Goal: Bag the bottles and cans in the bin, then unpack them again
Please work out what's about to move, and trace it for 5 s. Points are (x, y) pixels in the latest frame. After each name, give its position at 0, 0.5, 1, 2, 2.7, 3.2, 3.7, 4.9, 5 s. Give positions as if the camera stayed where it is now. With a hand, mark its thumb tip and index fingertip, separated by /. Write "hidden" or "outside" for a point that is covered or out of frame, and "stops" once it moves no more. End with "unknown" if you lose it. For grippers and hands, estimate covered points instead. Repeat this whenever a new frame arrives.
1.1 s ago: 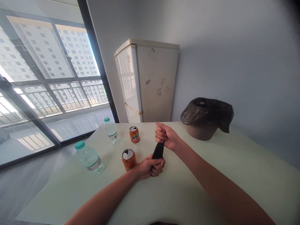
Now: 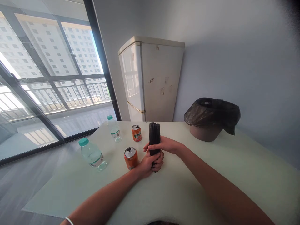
black trash bag roll: (155, 141) (155, 147) (157, 150) (159, 149) (159, 149) (154, 147) (155, 149) (157, 157) (158, 157)
left hand: (161, 153)/(157, 160) (160, 152)/(163, 155) (157, 148)/(161, 150) (160, 153)/(161, 153) (161, 153)/(159, 151) (159, 151)/(158, 147) (161, 154)/(162, 146) (166, 157)/(166, 159) (166, 158)/(165, 157)
right hand: (149, 149)/(145, 149) (149, 143)/(147, 141) (159, 139)/(151, 139) (167, 138)/(163, 140) (167, 143)/(157, 138) (162, 143)/(155, 138) (154, 144)/(150, 142) (145, 150)/(151, 150) (145, 149)/(154, 150)

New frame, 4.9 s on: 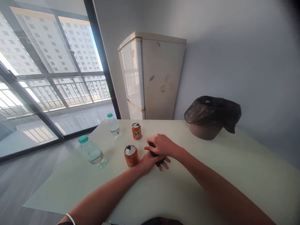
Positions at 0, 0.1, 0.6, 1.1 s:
black trash bag roll: (157, 155) (158, 154) (157, 151) (161, 142)
right hand: (145, 148)/(151, 148) (145, 147)/(154, 148) (147, 144)/(157, 147) (154, 129)/(162, 136)

